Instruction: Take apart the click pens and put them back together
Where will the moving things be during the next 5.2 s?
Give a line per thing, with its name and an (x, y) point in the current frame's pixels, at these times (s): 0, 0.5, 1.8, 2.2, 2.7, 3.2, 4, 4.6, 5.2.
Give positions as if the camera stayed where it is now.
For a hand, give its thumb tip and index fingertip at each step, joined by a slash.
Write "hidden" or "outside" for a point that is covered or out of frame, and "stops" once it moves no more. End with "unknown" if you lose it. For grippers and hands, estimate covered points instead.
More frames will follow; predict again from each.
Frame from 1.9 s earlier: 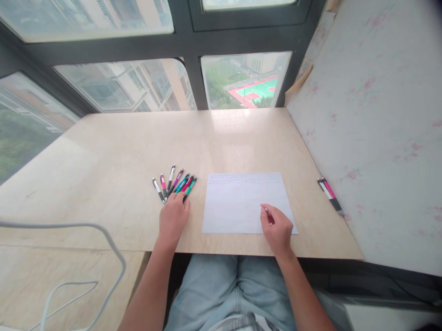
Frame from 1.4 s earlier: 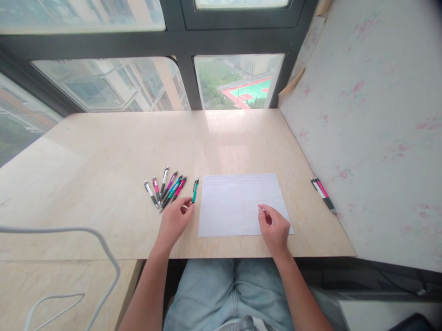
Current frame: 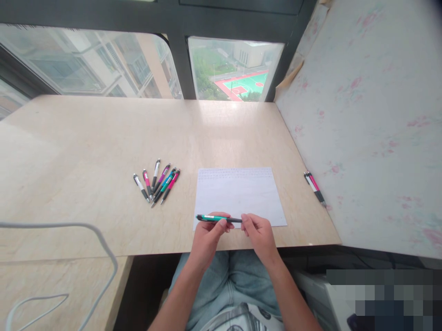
green click pen: (215, 219) (214, 218) (213, 214) (213, 214) (214, 213) (211, 212) (209, 213) stops
silver pen tip: hidden hidden hidden hidden hidden hidden (237, 214) (243, 204) (218, 186)
left hand: (225, 220)/(228, 218) (225, 218)/(227, 217) (224, 214)/(225, 211) (224, 214)/(225, 211) (224, 214)/(224, 211) (222, 212)/(222, 209) (220, 214)/(221, 211) (217, 212)/(218, 209) (216, 213)/(217, 210)
right hand: (243, 215)/(244, 233) (242, 214)/(242, 232) (240, 216)/(238, 215) (240, 215)/(238, 216) (240, 213)/(238, 212) (239, 215)/(237, 213) (237, 215)/(236, 215) (244, 205)/(244, 206) (221, 187)/(218, 187)

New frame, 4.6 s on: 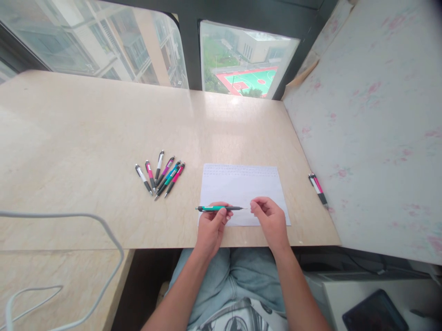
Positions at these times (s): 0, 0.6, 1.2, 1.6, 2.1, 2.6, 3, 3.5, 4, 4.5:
silver pen tip: (252, 202) (224, 182) stops
right hand: (252, 203)/(252, 204) (227, 183)/(223, 183) (238, 188)/(235, 192) (245, 209)/(242, 219) (249, 213)/(245, 217) (249, 210)/(245, 219) (247, 214)/(245, 210) (248, 214)/(246, 210) (247, 213)/(246, 205) (247, 212)/(245, 206)

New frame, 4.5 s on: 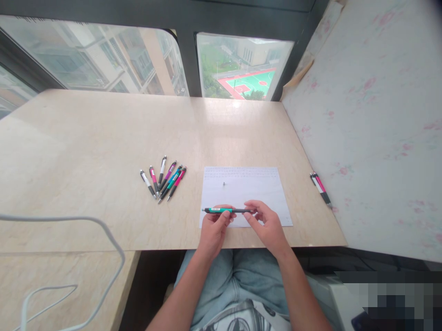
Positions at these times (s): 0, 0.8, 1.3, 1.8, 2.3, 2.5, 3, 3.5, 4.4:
right hand: (246, 213)/(244, 207) (248, 211)/(245, 212) (247, 212)/(245, 212) (246, 212)/(244, 214) (248, 214)/(246, 214) (247, 215)/(246, 212) (242, 215)/(241, 219) (242, 216)/(240, 217) (243, 216)/(240, 215)

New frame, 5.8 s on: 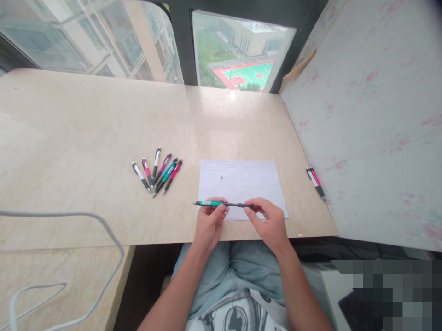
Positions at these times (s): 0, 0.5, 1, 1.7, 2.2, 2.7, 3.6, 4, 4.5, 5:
black rubber pen grip: (244, 205) (243, 187) (229, 178) (223, 179) stops
black pen barrel tube: (231, 204) (234, 206) (233, 207) (233, 207) (236, 206) (243, 205) (255, 196) (235, 179) (226, 178) (226, 178)
right hand: (248, 210)/(245, 207) (245, 189)/(243, 188) (232, 181)/(230, 177) (229, 179)/(228, 175) (244, 209)/(243, 208) (251, 208)/(249, 206) (260, 200)/(260, 198) (239, 182)/(237, 182) (238, 184)/(237, 184) (247, 206)/(245, 208)

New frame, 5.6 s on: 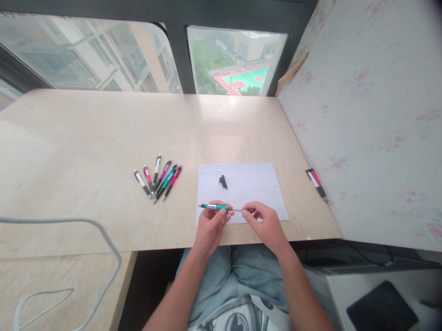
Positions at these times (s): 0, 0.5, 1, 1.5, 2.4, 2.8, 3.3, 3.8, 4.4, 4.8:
small pen spring: (244, 211) (246, 211) (241, 212) (255, 206) (229, 181) (229, 182) (227, 181) (227, 181) hidden hidden
thin ink refill: (235, 211) (236, 210) (235, 211) (235, 207) (233, 211) (233, 211) (238, 212) (247, 191) (230, 185) (230, 185)
right hand: (245, 212)/(242, 214) (247, 212)/(245, 213) (243, 214)/(240, 214) (258, 209)/(255, 209) (232, 181)/(231, 184) (232, 181)/(232, 185) (243, 215)/(241, 218) (252, 196)/(250, 200) (238, 200)/(236, 202) (236, 206)/(233, 208)

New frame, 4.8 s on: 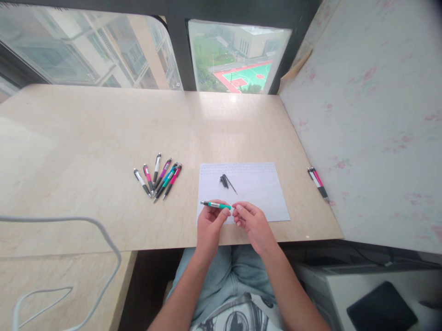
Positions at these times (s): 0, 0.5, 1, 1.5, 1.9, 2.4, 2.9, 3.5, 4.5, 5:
green click pen: (216, 205) (224, 207) (224, 206) (217, 204) (216, 204) (215, 204) (215, 203) (224, 207) (229, 209) (243, 218)
small white click mechanism piece: hidden hidden (236, 213) (246, 200) (243, 192) (235, 182) (235, 183) hidden hidden hidden
left hand: (228, 210)/(223, 205) (233, 210)/(229, 207) (233, 210)/(228, 206) (224, 208)/(224, 205) (222, 208)/(222, 204) (222, 208)/(222, 203) (222, 207)/(222, 203) (232, 212)/(229, 208) (236, 216)/(233, 210) (236, 221)/(244, 214)
right hand: (237, 207)/(234, 208) (241, 209)/(237, 210) (236, 212)/(237, 212) (247, 201)/(248, 201) (244, 194)/(243, 193) (239, 183)/(236, 184) (237, 183)/(235, 183) (236, 205)/(232, 207) (238, 211)/(235, 214) (238, 217)/(238, 215)

